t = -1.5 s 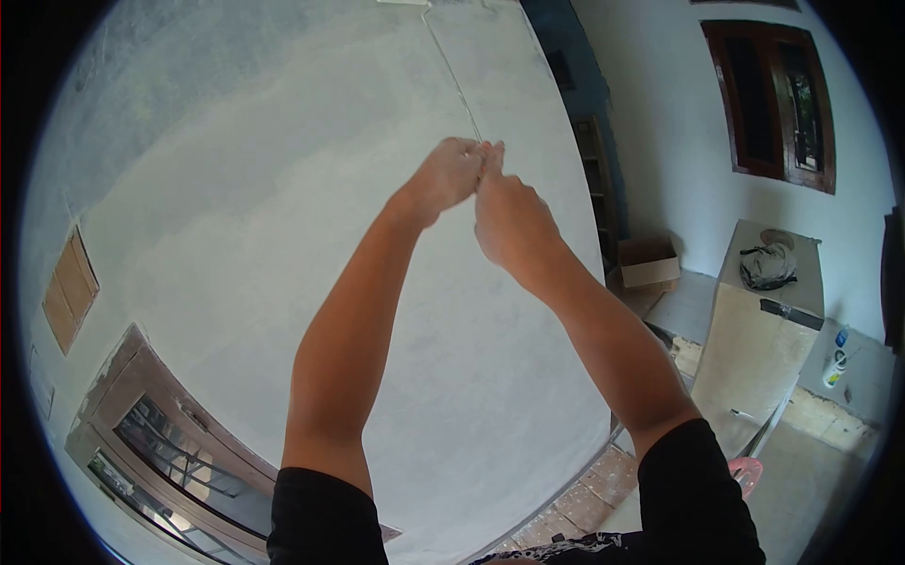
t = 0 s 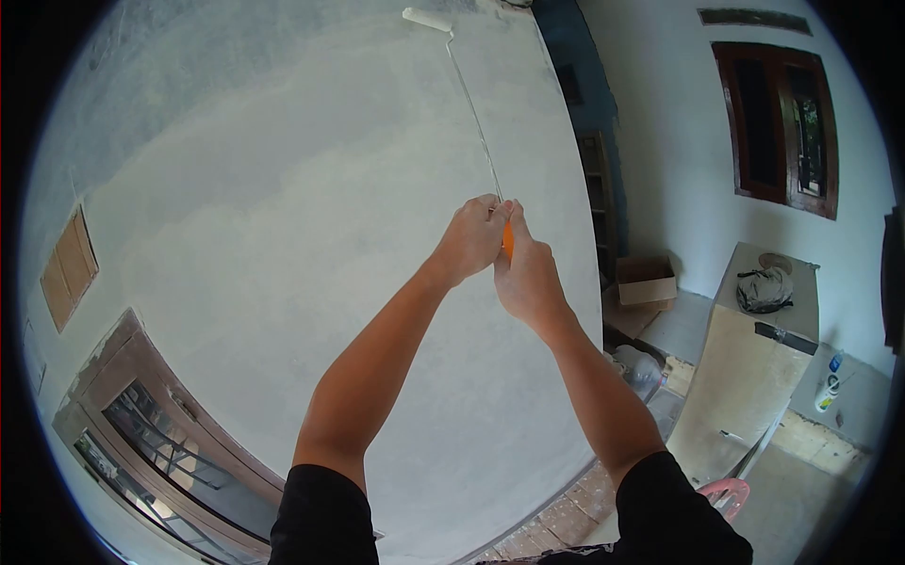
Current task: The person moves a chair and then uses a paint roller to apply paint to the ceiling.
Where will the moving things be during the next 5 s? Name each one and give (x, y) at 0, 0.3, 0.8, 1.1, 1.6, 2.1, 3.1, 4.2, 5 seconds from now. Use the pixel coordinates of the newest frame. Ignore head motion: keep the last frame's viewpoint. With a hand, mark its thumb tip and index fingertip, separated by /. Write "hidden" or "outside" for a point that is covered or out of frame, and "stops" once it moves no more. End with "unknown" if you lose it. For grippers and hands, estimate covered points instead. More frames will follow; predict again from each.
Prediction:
long paint roller with orange handle: (479, 130) (486, 138) (499, 121) (487, 95) (477, 106) (467, 113) (462, 127) (471, 89) (491, 134)
left hand: (505, 202)/(502, 230) (506, 207)/(508, 225) (515, 181)/(523, 193) (493, 136)/(505, 162) (488, 148)/(489, 173) (483, 160)/(484, 195) (474, 171)/(480, 203) (474, 148)/(490, 156) (491, 174)/(501, 209)
right hand: (504, 253)/(522, 204) (505, 254)/(525, 205) (520, 215)/(535, 169) (505, 188)/(519, 143) (493, 209)/(507, 158) (488, 230)/(499, 173) (487, 234)/(500, 184) (484, 186)/(495, 138) (508, 246)/(520, 203)

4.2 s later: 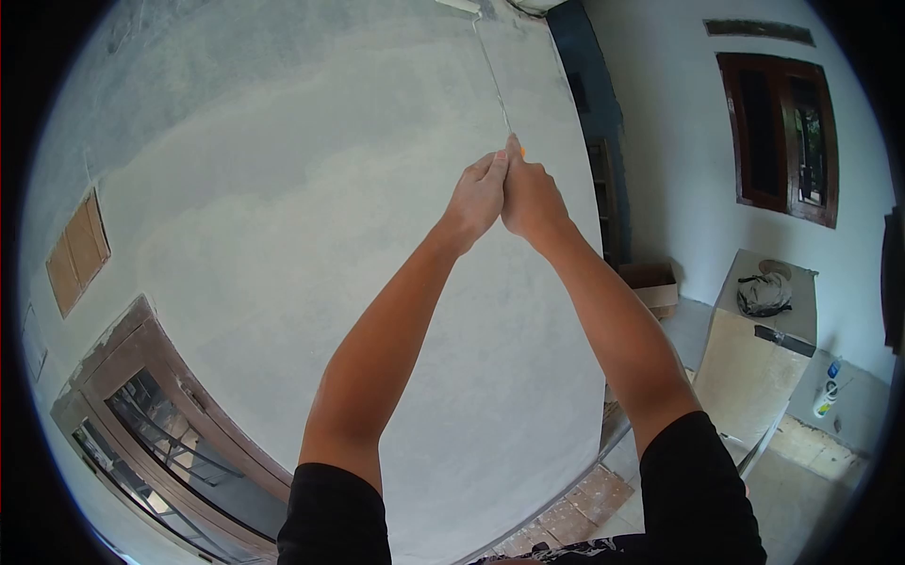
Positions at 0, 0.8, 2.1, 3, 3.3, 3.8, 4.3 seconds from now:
long paint roller with orange handle: (499, 95) (516, 138) (527, 92) (536, 104) (532, 114) (533, 96) (518, 96)
left hand: (503, 150)/(514, 158) (517, 174)/(523, 208) (521, 127)/(527, 151) (529, 136)/(536, 170) (518, 135)/(519, 169) (527, 123)/(533, 150) (506, 119)/(519, 152)
right hand: (508, 187)/(519, 142) (529, 243)/(540, 203) (525, 167)/(537, 131) (539, 186)/(549, 143) (533, 201)/(543, 157) (534, 175)/(545, 132) (521, 189)/(531, 141)

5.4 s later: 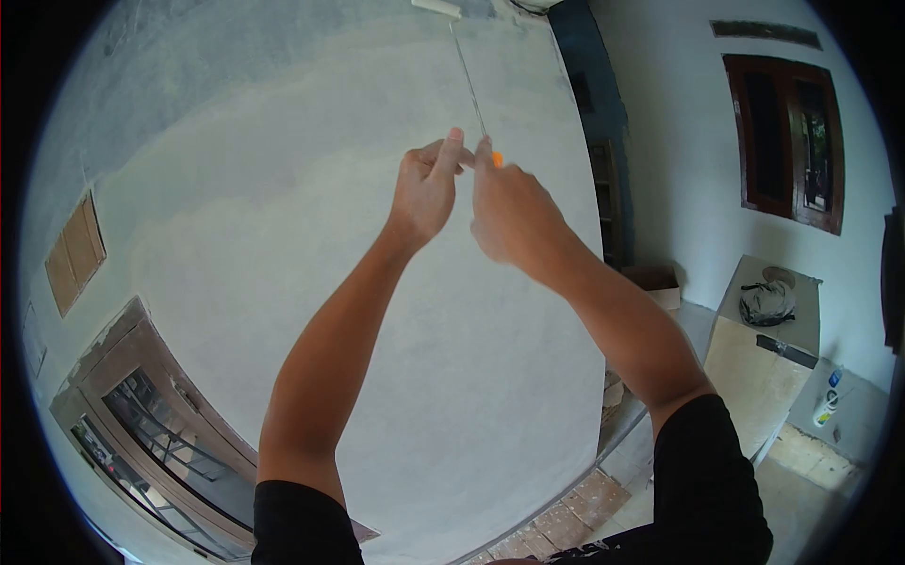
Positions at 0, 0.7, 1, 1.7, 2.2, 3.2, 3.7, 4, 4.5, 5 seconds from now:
long paint roller with orange handle: (475, 103) (468, 87) (451, 81) (455, 89) (455, 160) (405, 142) (381, 160) (382, 185) (351, 194) (320, 171)
left hand: (460, 126)/(476, 161) (450, 120)/(474, 157) (436, 125)/(458, 158) (433, 150)/(454, 174) (479, 221)/(488, 233) (397, 158)/(426, 180) (371, 193)/(390, 206) (387, 234)/(398, 260) (373, 240)/(375, 282) (302, 150)/(334, 173)
right hand: (490, 205)/(495, 145) (471, 181)/(485, 124) (459, 178)/(466, 123) (465, 172)/(475, 122) (478, 267)/(490, 213) (438, 239)/(448, 183) (397, 236)/(401, 194) (408, 276)/(415, 234) (395, 317)/(392, 263) (318, 182)/(337, 141)

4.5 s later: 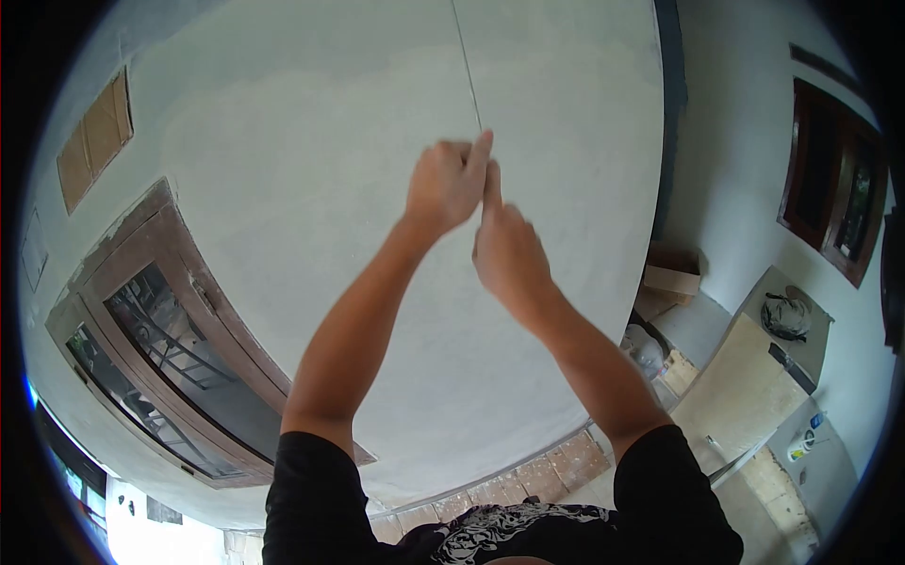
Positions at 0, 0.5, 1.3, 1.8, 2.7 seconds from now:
long paint roller with orange handle: (471, 85) (445, 52) outside (386, 41) (335, 6)
left hand: (487, 137)/(472, 183) (442, 21)/(462, 58) (377, 35)/(406, 77) (400, 85)/(395, 138) (317, 33)/(352, 67)
right hand: (490, 223)/(499, 166) (445, 61)/(470, 28) (399, 95)/(418, 41) (400, 152)/(413, 96) (342, 84)/(355, 32)

